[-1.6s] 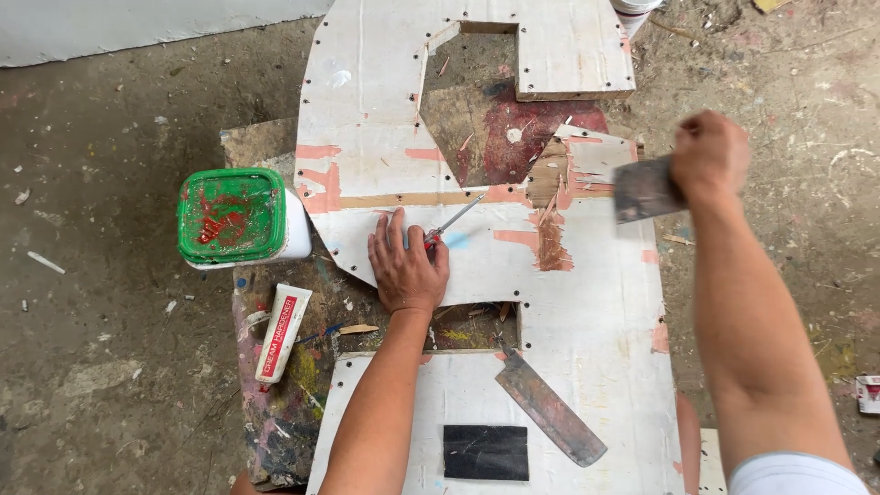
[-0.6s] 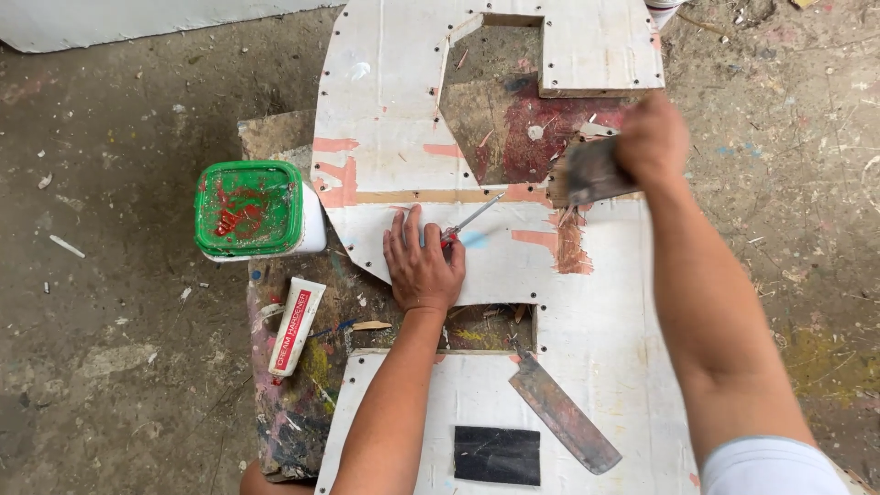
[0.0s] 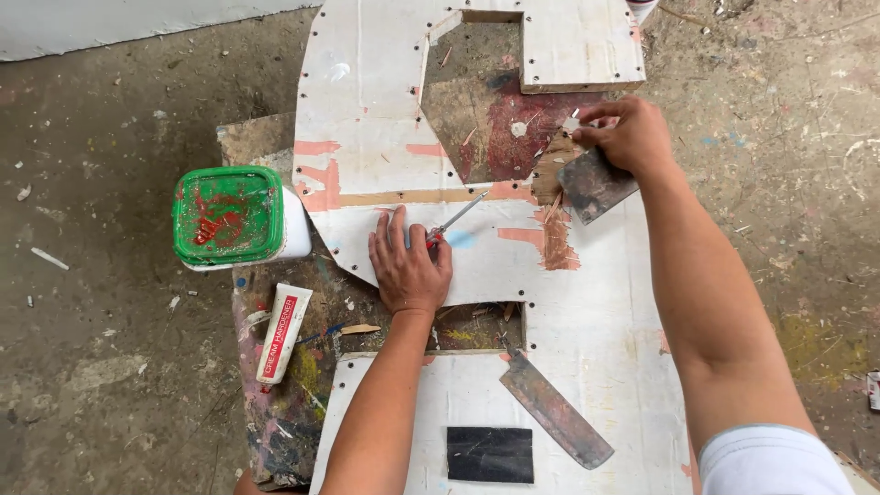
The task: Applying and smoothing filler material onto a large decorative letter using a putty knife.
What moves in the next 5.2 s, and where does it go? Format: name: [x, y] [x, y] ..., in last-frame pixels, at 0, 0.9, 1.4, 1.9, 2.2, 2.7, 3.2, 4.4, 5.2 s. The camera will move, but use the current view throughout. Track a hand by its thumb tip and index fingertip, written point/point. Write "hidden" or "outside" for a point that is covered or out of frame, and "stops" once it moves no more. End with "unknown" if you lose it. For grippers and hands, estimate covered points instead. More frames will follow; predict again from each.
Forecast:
rectangular metal scraper blade: [597, 184] [663, 175] [584, 191] [578, 196] [614, 168] [735, 189] [692, 154] [669, 248] [637, 184]
right hand: [583, 132]/[584, 122] [692, 124]/[704, 112] [595, 114]/[594, 123] [570, 127]/[581, 128] [651, 115]/[647, 112] [743, 143]/[736, 185] [708, 157]/[719, 150] [685, 276]/[661, 239] [655, 207]/[647, 178]

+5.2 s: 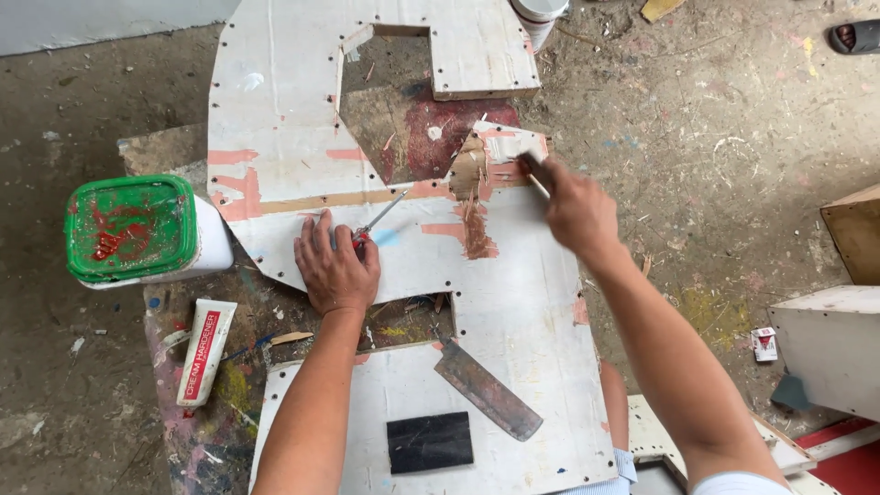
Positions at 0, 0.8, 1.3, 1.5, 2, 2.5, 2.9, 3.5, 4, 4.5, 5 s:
rectangular metal scraper blade: [538, 175] [539, 159] [493, 167] [501, 153] [575, 159] [510, 185] [619, 100] [527, 200] [519, 188] [620, 219] [564, 181]
right hand: [554, 194]/[545, 169] [546, 181]/[544, 170] [507, 195]/[507, 178] [507, 168]/[511, 160] [588, 182]/[580, 161] [522, 210]/[513, 188] [630, 129]/[619, 116] [507, 159]/[513, 126] [527, 139]/[527, 134] [633, 175]/[646, 146] [583, 137]/[581, 145]

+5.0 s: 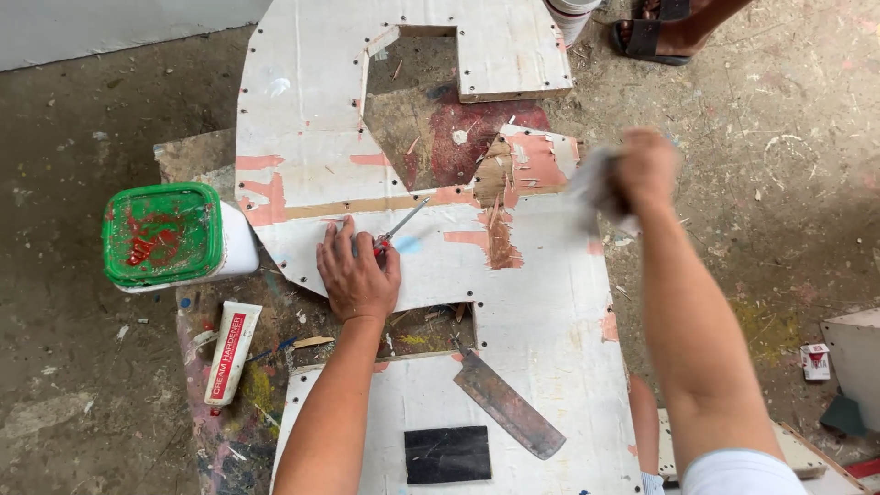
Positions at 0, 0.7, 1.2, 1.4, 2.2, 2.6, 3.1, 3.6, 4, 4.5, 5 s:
rectangular metal scraper blade: [600, 190] [555, 195] [592, 179] [566, 182] [648, 197] [611, 155] [549, 159] [610, 121] [559, 171] [542, 178] [611, 170]
right hand: [622, 143]/[620, 152] [568, 138]/[570, 140] [563, 142]/[568, 132] [542, 149]/[547, 134] [655, 130]/[643, 171] [611, 162]/[610, 147] [555, 176]/[545, 160] [625, 102]/[622, 103] [545, 130]/[545, 127] [537, 135]/[540, 133] [625, 133]/[626, 129]

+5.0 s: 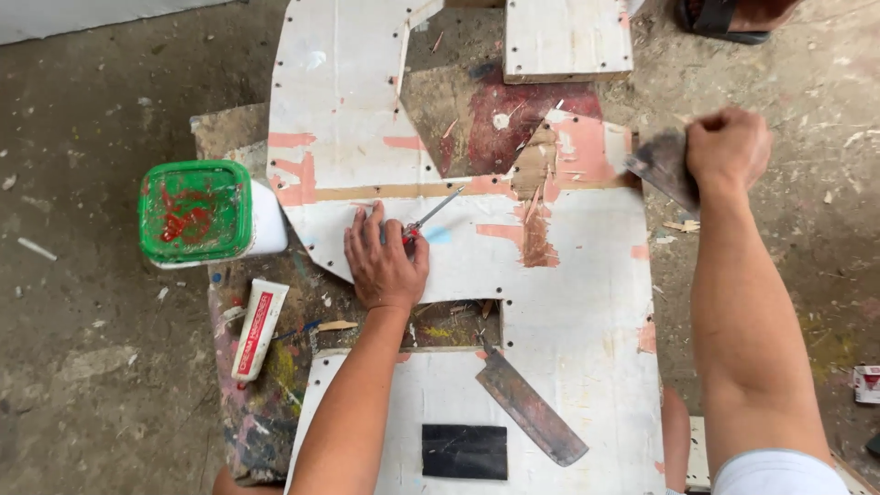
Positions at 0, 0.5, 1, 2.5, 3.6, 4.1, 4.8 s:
rectangular metal scraper blade: [665, 168] [610, 167] [667, 146] [646, 164] [609, 164] [601, 192] [601, 175]
right hand: [686, 127]/[688, 122] [607, 124]/[605, 115] [675, 97]/[672, 88] [639, 98]/[640, 115] [605, 146]/[621, 107] [596, 165]/[619, 139] [598, 164]/[639, 116]

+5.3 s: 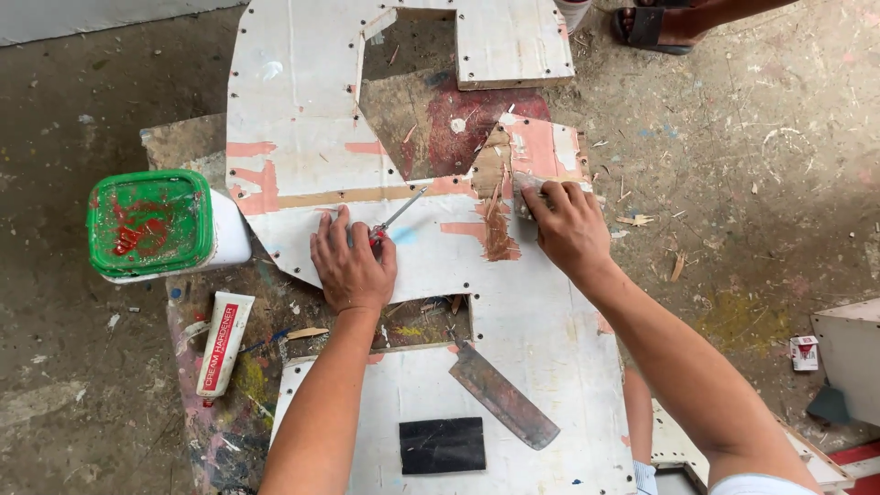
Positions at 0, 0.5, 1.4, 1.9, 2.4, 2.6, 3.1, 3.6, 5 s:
rectangular metal scraper blade: [539, 191] [524, 173] [585, 149] [532, 175] [539, 194] [541, 201] [524, 228] [540, 199] [623, 175]
right hand: [545, 211]/[532, 198] [529, 188]/[518, 171] [587, 135]/[605, 103] [517, 159]/[535, 132] [527, 164]/[556, 151] [536, 168]/[563, 154] [513, 204]/[537, 171] [541, 212]/[532, 200] [600, 163]/[602, 136]

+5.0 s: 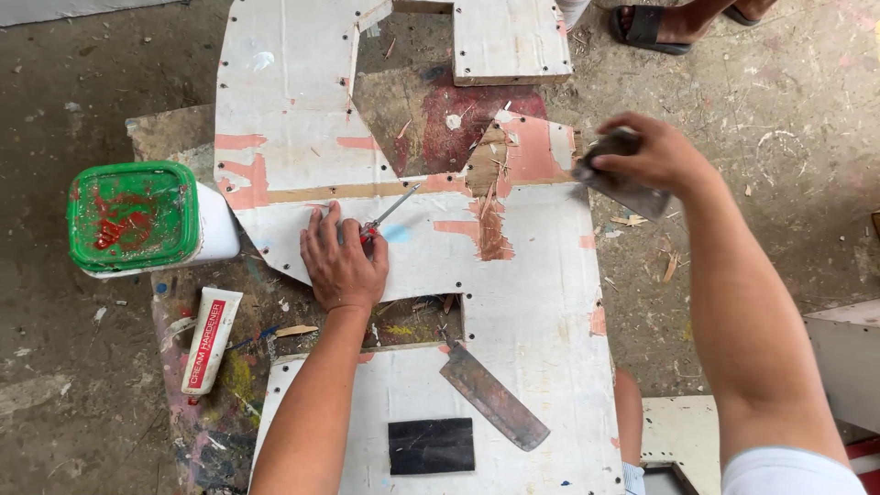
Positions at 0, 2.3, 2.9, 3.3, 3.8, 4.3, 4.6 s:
rectangular metal scraper blade: [622, 176] hidden [579, 213] [547, 240] [547, 233] [566, 250] [531, 178]

